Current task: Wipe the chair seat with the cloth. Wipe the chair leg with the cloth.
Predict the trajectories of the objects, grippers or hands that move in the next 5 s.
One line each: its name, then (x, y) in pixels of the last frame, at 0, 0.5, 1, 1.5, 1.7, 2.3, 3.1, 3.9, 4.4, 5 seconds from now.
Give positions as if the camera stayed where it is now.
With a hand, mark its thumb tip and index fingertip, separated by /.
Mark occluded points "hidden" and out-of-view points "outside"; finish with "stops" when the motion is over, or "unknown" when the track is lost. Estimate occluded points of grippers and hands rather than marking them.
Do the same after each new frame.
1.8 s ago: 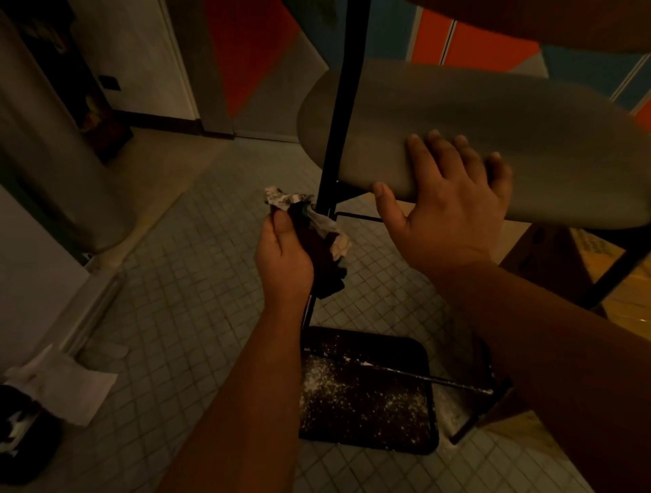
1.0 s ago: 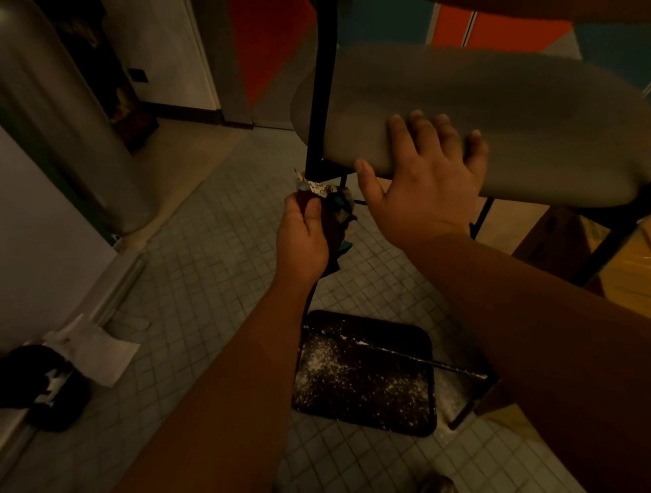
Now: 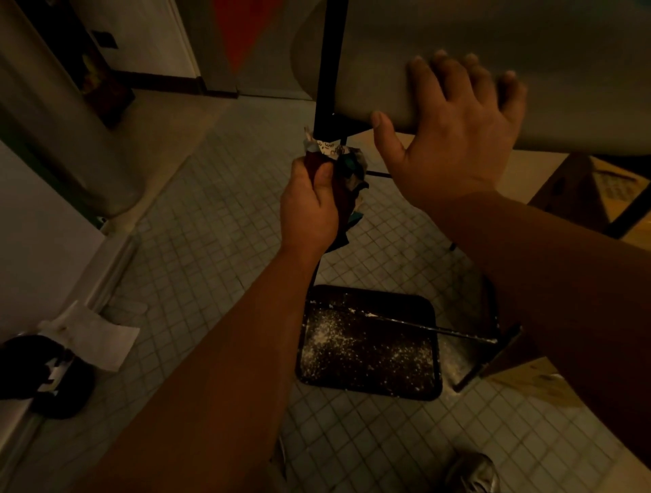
dark patterned cloth: (343, 188) (342, 184) (331, 181) (342, 131) (343, 151) (300, 223) (336, 209) (330, 229) (310, 253) (321, 256)
left hand: (323, 163)/(323, 163) (318, 160)/(322, 160) (294, 149)/(305, 143) (335, 122)/(315, 97) (323, 136)/(314, 119) (272, 208)/(270, 198) (320, 198)/(317, 195) (314, 217)/(320, 215) (291, 242)/(298, 234) (295, 239)/(311, 240)
right hand: (381, 107)/(426, 55) (381, 106)/(425, 56) (383, 106)/(426, 55) (383, 107)/(427, 57) (384, 106)/(428, 56) (383, 108)/(426, 55) (382, 107)/(427, 55) (350, 199)/(355, 185) (316, 132)/(303, 166) (316, 137)/(309, 171)

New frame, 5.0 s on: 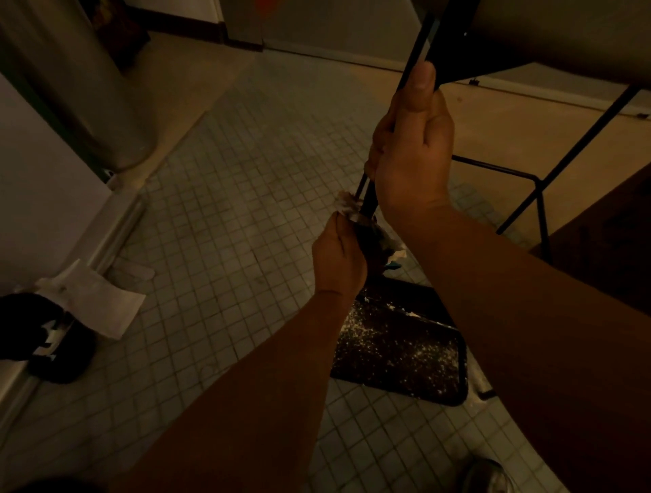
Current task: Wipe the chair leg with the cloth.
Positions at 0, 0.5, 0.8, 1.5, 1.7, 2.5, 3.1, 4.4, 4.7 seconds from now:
dark patterned cloth: (372, 242) (350, 258) (366, 249) (353, 261) (316, 255) (346, 261) (343, 265) (338, 278) (313, 297)
left hand: (341, 218)/(363, 221) (331, 238)/(341, 242) (359, 243)/(354, 233) (327, 232)/(344, 229) (269, 226)/(294, 225) (354, 268)/(333, 250) (354, 273)/(329, 252) (317, 265)/(326, 254) (292, 289)/(295, 282)
right hand: (418, 74)/(397, 126) (405, 125)/(370, 165) (401, 128)/(368, 173) (400, 128)/(369, 173) (400, 127)/(370, 171) (400, 127)/(371, 174) (401, 127)/(372, 173) (394, 142)/(361, 173) (373, 195)/(355, 212)

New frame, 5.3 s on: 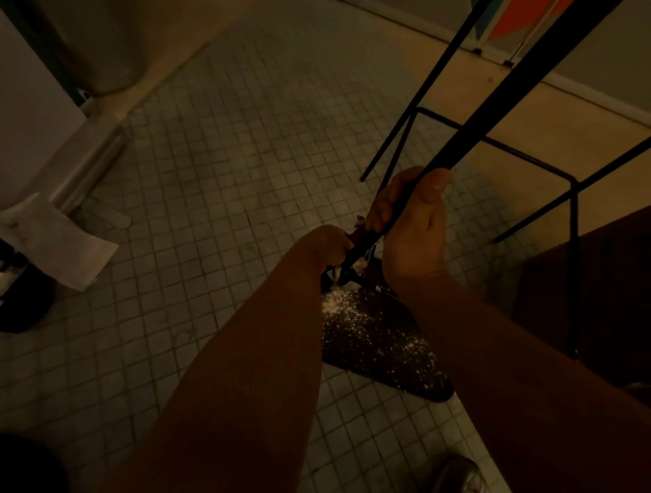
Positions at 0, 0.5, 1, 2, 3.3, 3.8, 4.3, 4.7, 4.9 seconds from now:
dark patterned cloth: (354, 254) (343, 245) (334, 243) (319, 279) hidden hidden (342, 241) (405, 204) (376, 228)
left hand: (343, 251)/(348, 251) (350, 234)/(348, 243) (340, 237)/(338, 243) (315, 274)/(325, 278) unknown
right hand: (444, 155)/(386, 194) (438, 163)/(384, 195) (406, 164)/(373, 202) (363, 203)/(365, 229) (362, 205)/(367, 232) (362, 203)/(359, 236) (373, 232)/(376, 222) (470, 259)/(454, 246) (491, 275)/(469, 263)

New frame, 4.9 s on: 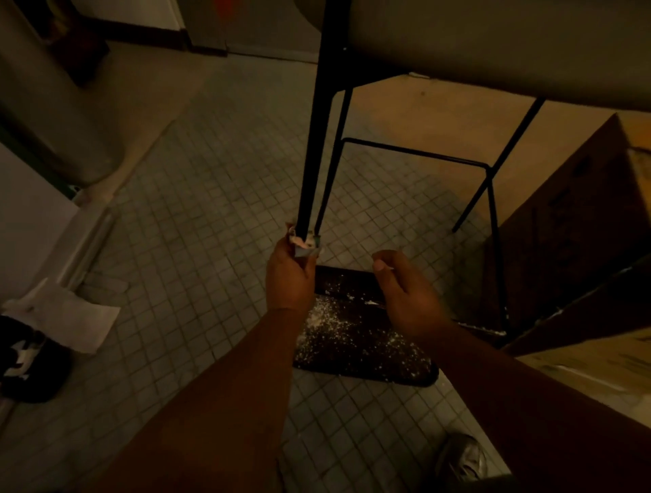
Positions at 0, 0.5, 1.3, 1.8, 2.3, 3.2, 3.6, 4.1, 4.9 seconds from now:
dark patterned cloth: (304, 244) (303, 227) (319, 165) (340, 241) (333, 273) (326, 278) hidden hidden (342, 296)
left hand: (317, 250)/(296, 233) (313, 236)/(294, 220) (332, 172)/(307, 144) (351, 229)/(353, 218) (342, 277)/(340, 265) (299, 235)/(305, 229) (302, 212)/(318, 213) (301, 209)/(319, 217) (300, 217)/(318, 223)
right hand: (379, 260)/(372, 254) (368, 287)/(361, 286) (361, 257)/(352, 259) (358, 262)/(346, 257) (372, 274)/(373, 264) (311, 275)/(315, 257) (315, 294)/(322, 282) (319, 281)/(322, 274) (346, 301)/(350, 288)

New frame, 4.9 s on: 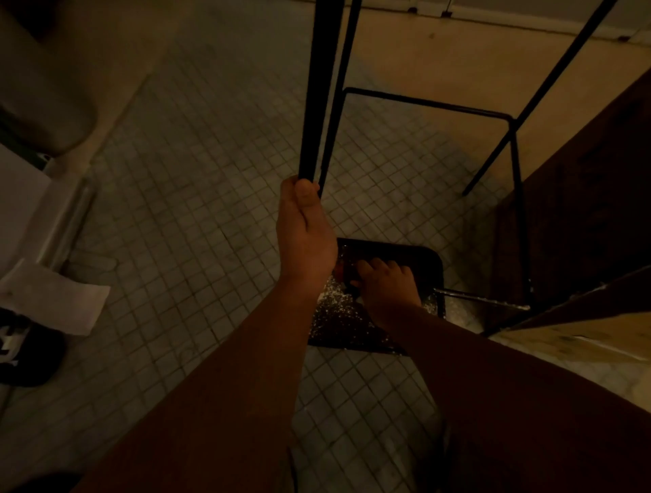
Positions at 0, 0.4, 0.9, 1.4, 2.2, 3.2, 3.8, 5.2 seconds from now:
dark patterned cloth: (349, 271) (414, 285) (461, 297) (358, 275) (418, 286) (442, 291) (386, 281) (476, 302)
left hand: (299, 183)/(321, 190) (305, 190)/(315, 182) (302, 189)/(312, 183) (303, 190)/(316, 187) (301, 191)/(311, 185) (303, 190)/(316, 186) (304, 189)/(313, 184) (452, 258)/(416, 236)
right hand: (354, 277)/(357, 262) (416, 291)/(420, 278) (463, 301)/(467, 290) (360, 277)/(368, 265) (420, 293)/(427, 281) (440, 293)/(457, 286) (322, 278)/(328, 256) (482, 309)/(480, 301)

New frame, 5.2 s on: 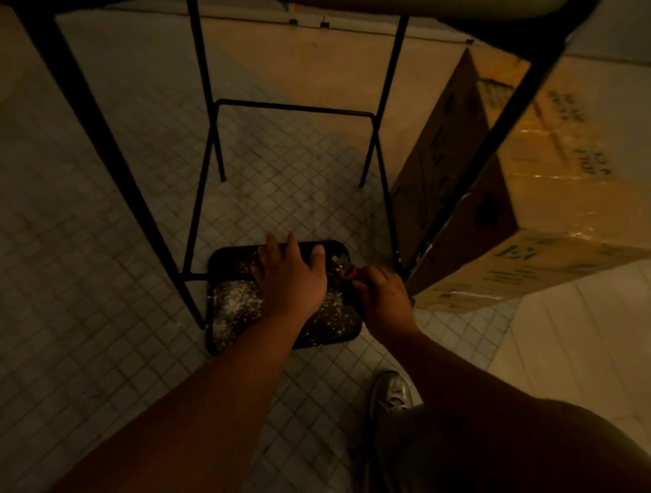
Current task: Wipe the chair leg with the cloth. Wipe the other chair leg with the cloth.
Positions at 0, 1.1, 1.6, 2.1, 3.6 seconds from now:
dark patterned cloth: (352, 280) (454, 269) (457, 267) (454, 266) (427, 238)
left hand: (316, 244)/(289, 230) (415, 229)/(390, 190) outside (463, 2)/outside outside
right hand: (356, 284)/(357, 278) (481, 265)/(466, 251) (485, 263)/(467, 251) (479, 262)/(465, 251) (436, 245)/(459, 229)

